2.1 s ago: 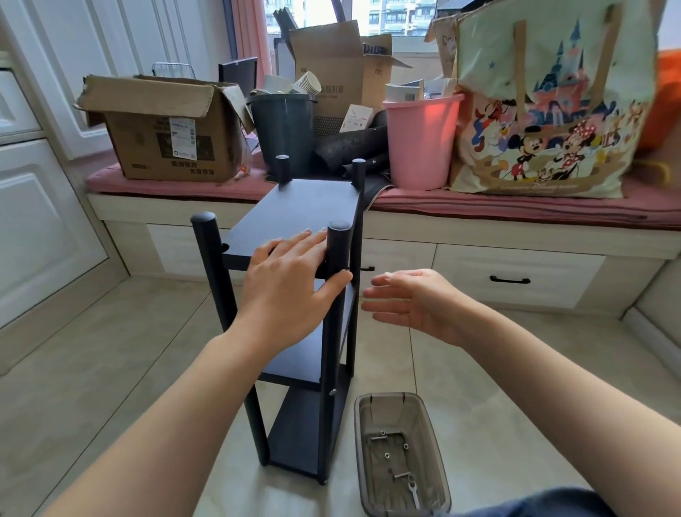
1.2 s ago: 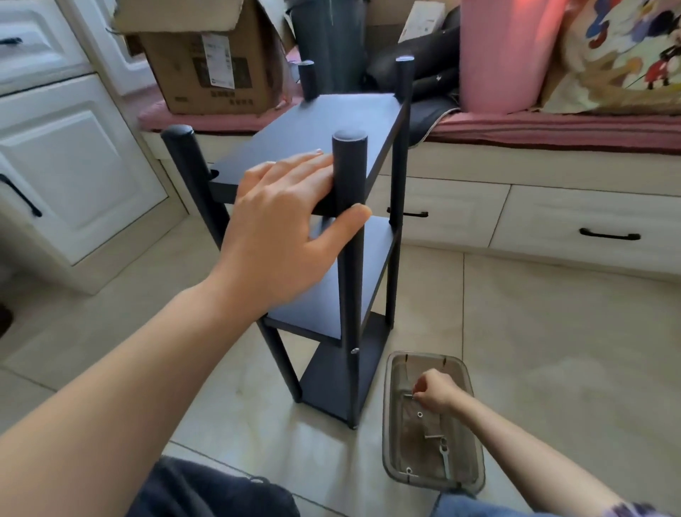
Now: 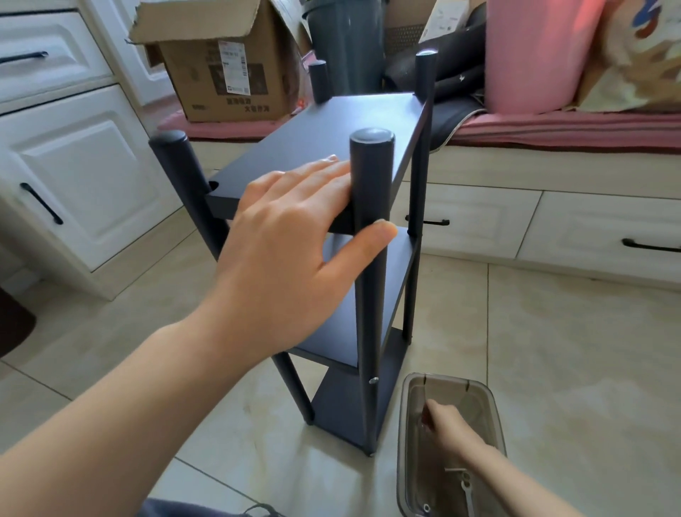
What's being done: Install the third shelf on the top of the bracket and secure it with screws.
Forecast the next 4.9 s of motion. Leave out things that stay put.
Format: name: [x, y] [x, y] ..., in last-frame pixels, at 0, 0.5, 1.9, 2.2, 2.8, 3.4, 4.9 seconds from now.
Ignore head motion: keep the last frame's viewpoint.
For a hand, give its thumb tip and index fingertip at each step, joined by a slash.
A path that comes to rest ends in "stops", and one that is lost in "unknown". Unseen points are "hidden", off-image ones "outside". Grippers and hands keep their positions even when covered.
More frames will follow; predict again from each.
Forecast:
black three-tier shelf rack: [340, 296] [321, 314] [243, 291] [206, 298] [146, 340] [178, 365] [224, 354]
small silver nut: hidden [431, 350] [281, 259] [241, 257] [118, 314] [141, 372] hidden
left hand: [385, 212]/[374, 178] [396, 211]/[375, 168] [199, 171]/[170, 93] [135, 184]/[86, 115] outside [61, 420]/[35, 394] [128, 459]/[145, 389]
right hand: [429, 424]/[426, 421] [435, 347]/[429, 351] [282, 249]/[275, 256] [249, 248]/[241, 254] [145, 312]/[139, 315] [159, 369]/[161, 373] [196, 401]/[200, 408]

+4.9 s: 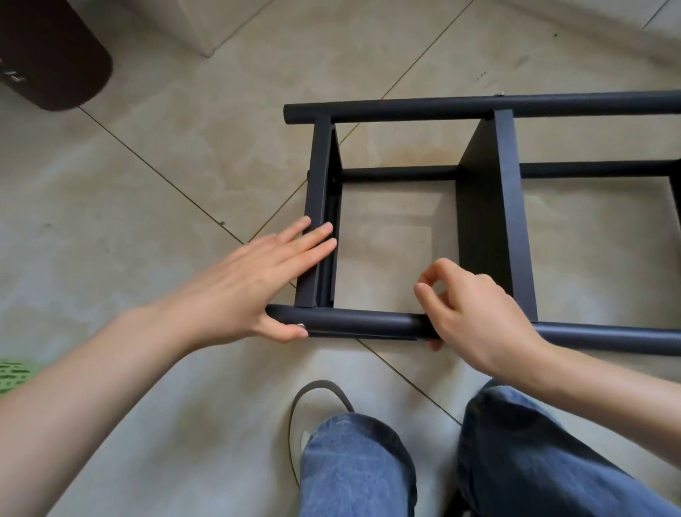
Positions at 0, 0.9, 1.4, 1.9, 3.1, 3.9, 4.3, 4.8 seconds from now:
black three-tier shelf rack: [495, 219] [489, 214] [489, 209] [485, 208] [478, 205] stops
left hand: [308, 332]/[330, 234] [313, 328]/[332, 273] [318, 324]/[327, 279] [315, 324]/[326, 282] [317, 323]/[329, 273] stops
right hand: [415, 281]/[421, 293] [318, 292]/[316, 292] [310, 303]/[312, 306] [310, 305]/[323, 309] stops

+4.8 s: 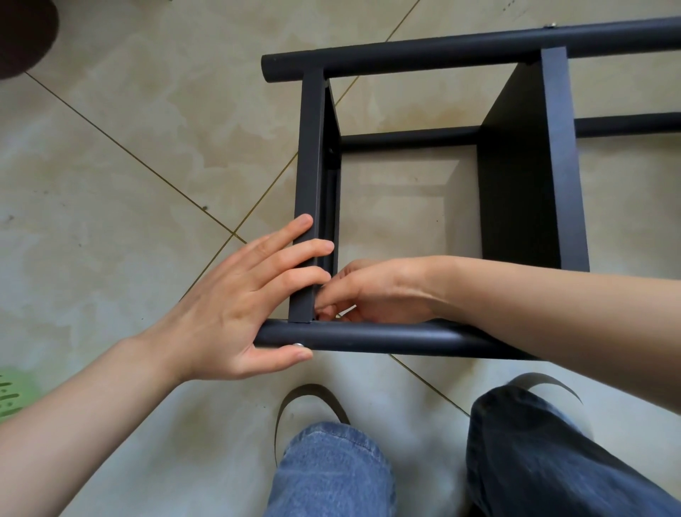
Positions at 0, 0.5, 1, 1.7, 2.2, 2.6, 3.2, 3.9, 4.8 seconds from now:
left hand: [319, 339]/[329, 272] [319, 336]/[328, 272] [316, 339]/[327, 272] [318, 337]/[328, 273] [319, 336]/[327, 274] [317, 339]/[328, 274] [313, 345]/[331, 256] [301, 369]/[298, 244] [302, 370]/[317, 243]

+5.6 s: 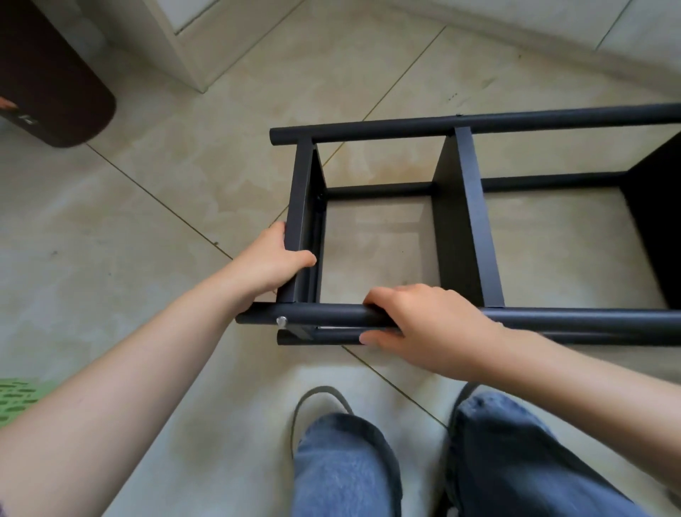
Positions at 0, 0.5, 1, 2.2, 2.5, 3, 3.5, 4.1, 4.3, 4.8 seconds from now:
black three-tier shelf rack: [466, 229] [473, 220] [598, 127] hidden hidden hidden hidden hidden hidden hidden
left hand: [313, 255]/[303, 232] [304, 247]/[311, 226] outside unknown
right hand: [358, 333]/[373, 317] [353, 317]/[365, 299] [403, 177]/[439, 183] unknown

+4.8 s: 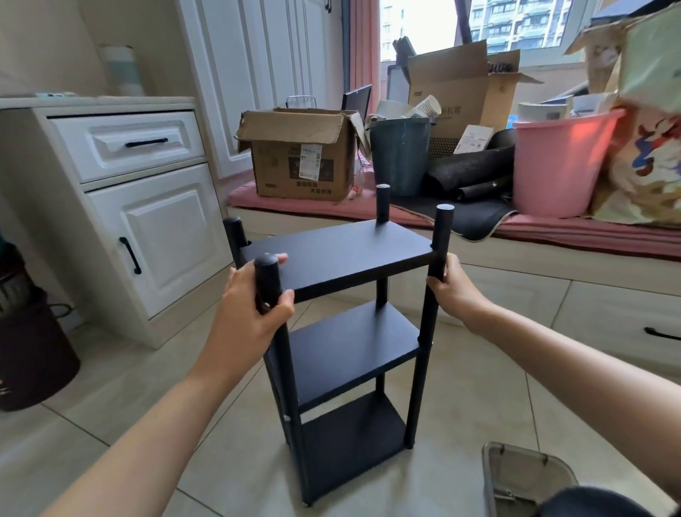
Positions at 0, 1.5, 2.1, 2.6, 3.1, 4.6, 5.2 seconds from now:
black three-tier shelf rack: [343, 350] [359, 308] [368, 306] [381, 328] [412, 345] [476, 346] [452, 357]
long silver screw: [504, 498] [504, 498] [504, 498] [504, 498] [504, 498] hidden [507, 452]
left hand: [289, 293]/[290, 262] [417, 248]/[422, 255] [430, 251]/[433, 256] [452, 268]/[447, 275] [499, 302]/[457, 285] [501, 300]/[482, 287] [521, 310]/[477, 292]
right hand: [431, 277]/[434, 257] [426, 287]/[428, 288] [434, 295]/[438, 295] [443, 316]/[447, 312] [479, 368]/[471, 333] [515, 510]/[503, 505] [517, 456]/[516, 458]

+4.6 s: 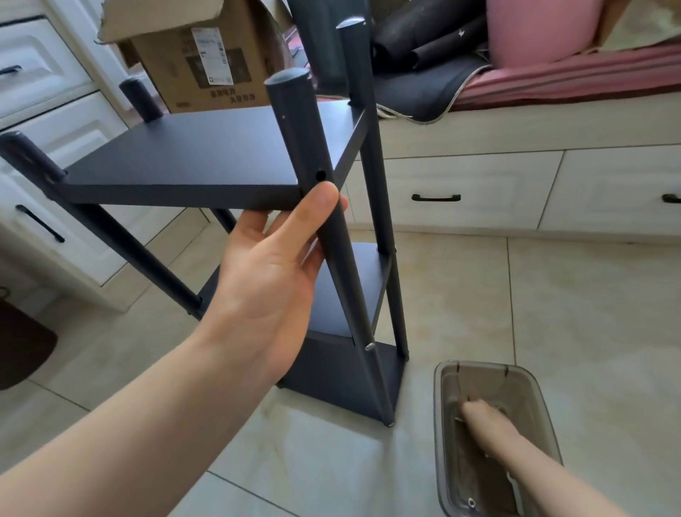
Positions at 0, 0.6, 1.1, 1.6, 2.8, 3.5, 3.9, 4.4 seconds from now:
black three-tier shelf rack: [298, 282] [241, 311] [204, 333] [217, 338] [210, 340] stops
long silver screw: hidden [445, 379] [391, 190] [384, 204] [291, 244] [297, 241] [284, 235] [293, 232]
left hand: [322, 200]/[315, 181] [315, 212]/[305, 192] [280, 251]/[281, 225] [254, 257]/[213, 246] [270, 225]/[257, 164] stops
right hand: [475, 423]/[465, 418] [456, 383]/[455, 385] [393, 206]/[366, 201] [374, 203]/[354, 197] [278, 277]/[289, 268] [287, 268]/[298, 264] [264, 251]/[290, 251] [270, 245]/[305, 245]

